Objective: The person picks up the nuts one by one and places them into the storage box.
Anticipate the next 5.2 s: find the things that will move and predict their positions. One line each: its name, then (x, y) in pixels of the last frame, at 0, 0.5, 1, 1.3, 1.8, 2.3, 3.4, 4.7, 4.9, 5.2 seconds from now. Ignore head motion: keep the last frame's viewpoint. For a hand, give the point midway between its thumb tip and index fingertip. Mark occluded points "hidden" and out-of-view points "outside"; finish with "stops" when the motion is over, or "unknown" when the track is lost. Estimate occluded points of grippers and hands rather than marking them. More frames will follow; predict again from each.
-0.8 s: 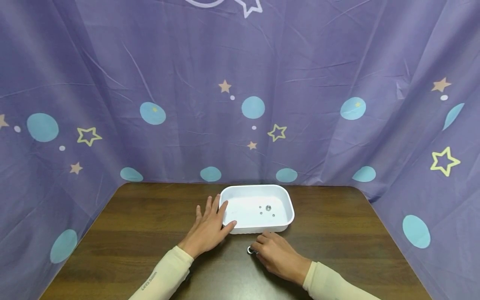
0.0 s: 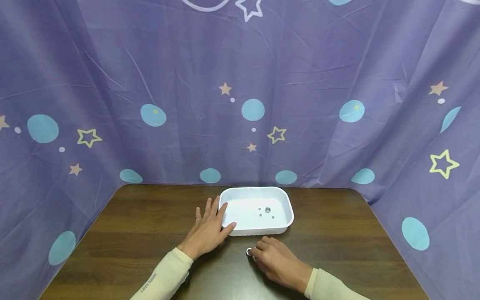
small silver nut: hidden hidden hidden hidden hidden (271, 201) hidden hidden hidden (267, 216)
right hand: (248, 256) (249, 256) (253, 241) (255, 228) (261, 213) (262, 200) (260, 212) (252, 220) (251, 228) (251, 242)

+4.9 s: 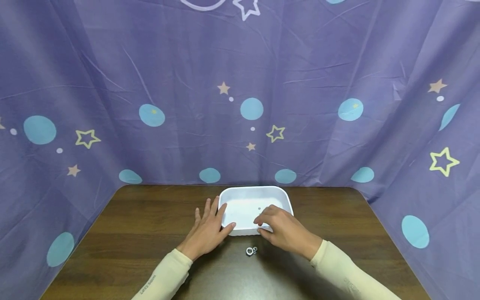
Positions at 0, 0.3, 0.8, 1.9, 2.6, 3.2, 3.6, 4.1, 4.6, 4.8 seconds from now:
right hand: (251, 228) (251, 242) (251, 252) (249, 252) (251, 254) (251, 254) (248, 251) (241, 241) (234, 222) (233, 216)

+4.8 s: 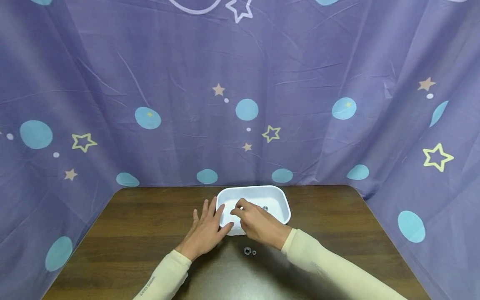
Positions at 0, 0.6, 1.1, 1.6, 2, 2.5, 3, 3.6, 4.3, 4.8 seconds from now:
right hand: (230, 216) (233, 209) (233, 211) (234, 211) (233, 211) (236, 216) (232, 230) (233, 253) (244, 253) (246, 252)

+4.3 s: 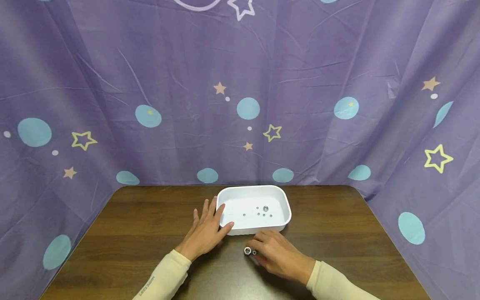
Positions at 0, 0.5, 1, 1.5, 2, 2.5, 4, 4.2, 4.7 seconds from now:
medium silver nut: (254, 253) (254, 253) (253, 252) (253, 255) (251, 259) hidden (271, 200) stops
right hand: (244, 253) (246, 252) (245, 252) (245, 252) (242, 257) (235, 258) (263, 199) stops

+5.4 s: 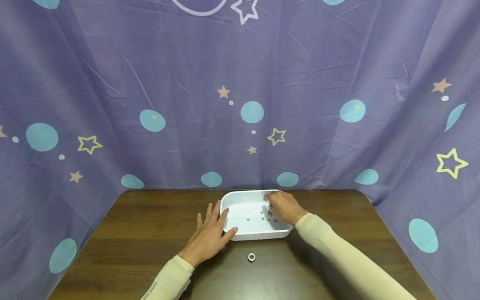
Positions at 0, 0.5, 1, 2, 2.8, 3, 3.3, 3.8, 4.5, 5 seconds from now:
right hand: (262, 204) (262, 205) (262, 205) (256, 212) (244, 229) (244, 232) (243, 241) (242, 253) stops

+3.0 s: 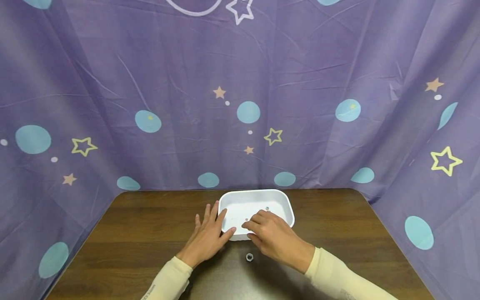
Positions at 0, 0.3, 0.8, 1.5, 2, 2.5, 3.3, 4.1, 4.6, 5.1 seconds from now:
large silver nut: (250, 257) (250, 257) (250, 257) (250, 257) (249, 257) (249, 259) (248, 264) (244, 255) (246, 233) (247, 220)
right hand: (241, 232) (240, 241) (240, 254) (243, 255) (242, 257) (243, 259) (242, 263) (237, 254) (238, 232) (241, 221)

